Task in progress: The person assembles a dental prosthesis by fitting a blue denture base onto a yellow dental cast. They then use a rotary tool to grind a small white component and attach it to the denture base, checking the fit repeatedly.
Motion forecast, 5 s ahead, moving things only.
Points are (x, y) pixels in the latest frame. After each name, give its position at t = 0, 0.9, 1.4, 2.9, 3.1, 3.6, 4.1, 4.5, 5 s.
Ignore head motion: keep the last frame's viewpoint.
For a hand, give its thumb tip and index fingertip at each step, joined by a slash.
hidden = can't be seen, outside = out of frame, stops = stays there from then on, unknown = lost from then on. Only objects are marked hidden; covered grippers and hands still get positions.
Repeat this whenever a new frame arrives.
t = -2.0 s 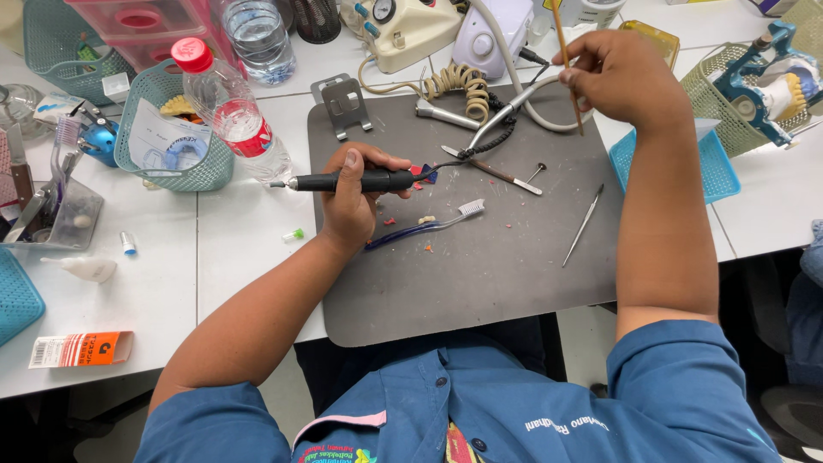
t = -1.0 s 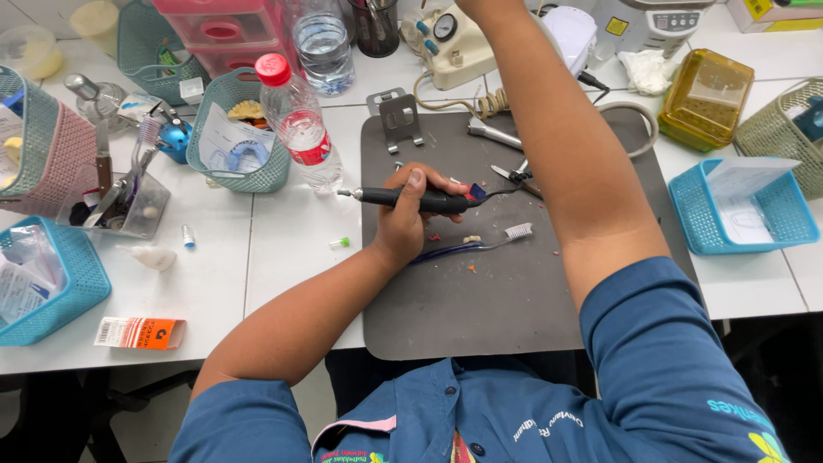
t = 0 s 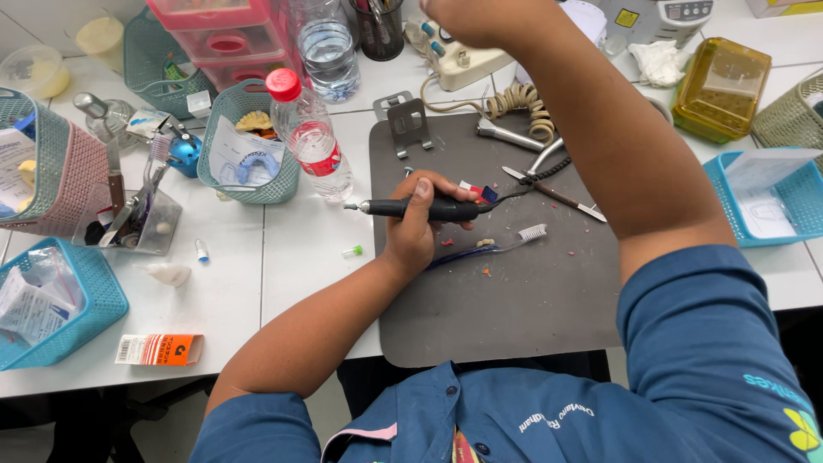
black rotary handpiece: (422, 210) (402, 205) (411, 213) (396, 194) (399, 200) (405, 197) (397, 192) stops
wooden-handled wax knife: (554, 194) (559, 212) hidden hidden hidden hidden hidden hidden hidden
blue toothbrush: (486, 250) (486, 250) (486, 250) (492, 56) hidden hidden hidden hidden hidden
black disc bur on mandrel: (593, 201) (593, 201) (593, 201) (593, 201) (593, 201) (593, 201) (593, 201) (593, 201) (596, 175)
gray-green stone bur: (351, 206) (332, 221) (341, 221) (325, 202) (327, 202) (332, 198) stops
left hand: (422, 182)/(449, 195) (394, 180)/(420, 177) (408, 186)/(434, 188) (384, 164)/(411, 171) (390, 170)/(416, 177) (395, 167)/(420, 174) (387, 165)/(413, 170) stops

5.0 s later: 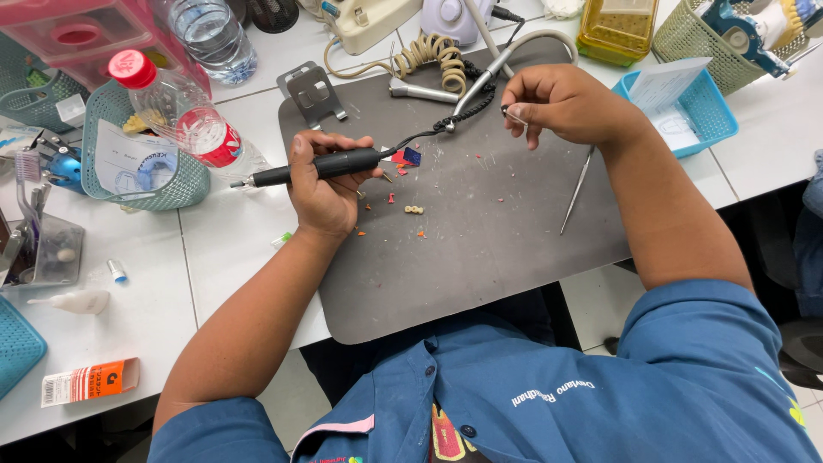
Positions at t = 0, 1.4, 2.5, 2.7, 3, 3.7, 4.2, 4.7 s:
black rotary handpiece: (316, 168) (325, 176) (331, 179) (330, 184) (345, 199) (448, 84) (432, 138) (443, 109)
black disc bur on mandrel: (514, 116) (369, 104) stops
gray-green stone bur: (238, 184) (246, 184) (250, 187) (255, 197) (280, 223) (332, 173) (368, 140) (343, 163)
left hand: (294, 139)/(326, 143) (313, 143)/(341, 151) (319, 147)/(346, 151) (315, 158)/(344, 142) (349, 187)/(359, 133) (378, 177)/(375, 171) (374, 142)/(359, 128) (352, 154)/(344, 154)
right hand: (511, 113)/(510, 117) (497, 92)/(498, 88) (564, 98)/(593, 78) (462, 157)/(461, 120) (367, 206)/(354, 177) (441, 107)/(455, 82) (422, 157)/(428, 124) (433, 128)/(445, 95)

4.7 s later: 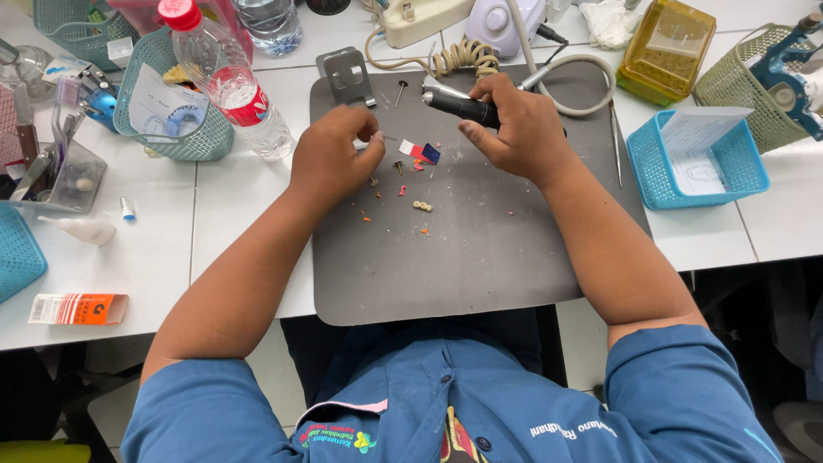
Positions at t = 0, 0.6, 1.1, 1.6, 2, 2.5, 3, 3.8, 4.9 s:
black rotary handpiece: (473, 109) (472, 112) (458, 130) (458, 128) (458, 131) (458, 139) (451, 139) (447, 140) (581, 48)
gray-green stone bur: (365, 143) (379, 149) (391, 155) stops
small gold-tipped bur: (399, 166) (400, 158) (384, 112) (391, 123) (393, 124) (401, 137) (395, 134) (393, 126) hidden
left hand: (376, 136)/(368, 135) (394, 158)/(389, 154) (382, 121)/(370, 101) (394, 129)/(390, 112) (396, 133)/(392, 116) (407, 149)/(406, 129) (404, 144)/(403, 125) (402, 137)/(395, 121) (387, 140)/(389, 129)
right hand: (460, 125)/(479, 96) (458, 127)/(479, 99) (446, 144)/(464, 114) (445, 146)/(466, 116) (445, 146)/(465, 116) (444, 156)/(461, 124) (444, 153)/(457, 135) (440, 157)/(463, 125) (554, 49)/(573, 63)

